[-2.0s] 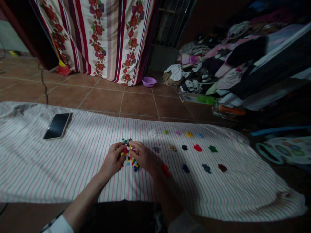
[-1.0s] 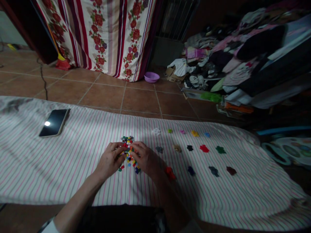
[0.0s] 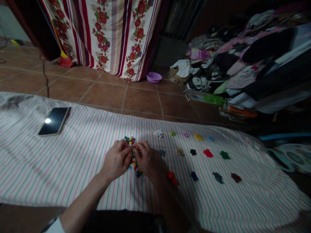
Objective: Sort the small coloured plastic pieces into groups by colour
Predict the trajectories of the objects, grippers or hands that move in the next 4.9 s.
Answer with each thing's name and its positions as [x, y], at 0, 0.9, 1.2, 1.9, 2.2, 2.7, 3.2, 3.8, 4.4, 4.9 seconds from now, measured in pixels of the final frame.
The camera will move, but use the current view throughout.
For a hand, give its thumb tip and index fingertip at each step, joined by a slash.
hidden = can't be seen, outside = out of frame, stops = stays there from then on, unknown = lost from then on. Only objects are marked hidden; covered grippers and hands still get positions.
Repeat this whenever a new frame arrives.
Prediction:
pile of mixed coloured plastic pieces: [132, 154] [126, 155] [127, 155] [128, 155] [126, 156] stops
left hand: [130, 153]/[135, 147] [114, 153]/[120, 151] [118, 158]/[124, 151] [122, 164]/[128, 156] [115, 163]/[121, 156] [114, 167]/[120, 155] [114, 165]/[121, 155] [133, 182]/[134, 182] [137, 173]/[142, 167] [117, 166]/[120, 164]
right hand: [135, 149]/[133, 147] [136, 155]/[125, 150] [138, 155]/[128, 149] [138, 157]/[128, 154] [139, 155]/[130, 153] [134, 169]/[133, 153] [132, 162]/[130, 150] [141, 150]/[135, 148] [146, 157]/[138, 156] [142, 160]/[133, 160]

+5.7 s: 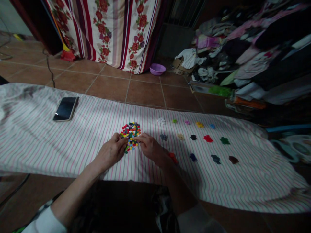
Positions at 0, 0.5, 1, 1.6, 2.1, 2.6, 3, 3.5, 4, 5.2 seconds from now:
small black plastic piece: hidden hidden hidden hidden hidden hidden hidden [132, 143] [137, 142] [196, 138]
left hand: [125, 145]/[128, 140] [126, 147]/[131, 140] [128, 150]/[130, 147] [125, 149]/[128, 146] [121, 148]/[124, 148] [124, 149]/[128, 148] [125, 150]/[128, 151] [129, 151]/[131, 150] [133, 152]/[133, 151] [132, 152]/[133, 149]
right hand: [142, 143]/[131, 139] [140, 142]/[130, 140] [142, 144]/[133, 144] [143, 144]/[133, 144] [138, 144]/[130, 144] [134, 145]/[129, 144] [133, 145]/[130, 145] [134, 144]/[131, 144] [142, 142]/[137, 142] [197, 138]/[195, 135]

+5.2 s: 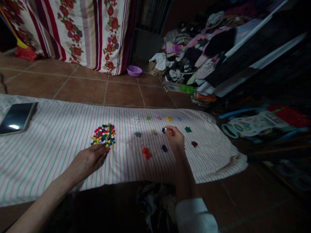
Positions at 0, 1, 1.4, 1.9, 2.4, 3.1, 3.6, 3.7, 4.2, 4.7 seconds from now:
left hand: [106, 154]/[108, 151] [103, 154]/[107, 151] [99, 156]/[103, 146] [98, 168]/[103, 150] [91, 165]/[101, 149] [97, 149]/[102, 146] [99, 148]/[102, 141] [100, 151]/[104, 143] [96, 147]/[101, 143] [92, 143]/[97, 143]
right hand: [166, 131]/[165, 128] [168, 132]/[166, 129] [168, 132]/[166, 128] [139, 127]/[135, 124] [116, 138]/[112, 137] [118, 140]/[110, 138] [117, 137]/[109, 134] [117, 138]/[109, 134] [105, 141]/[103, 138] [105, 141]/[104, 139]

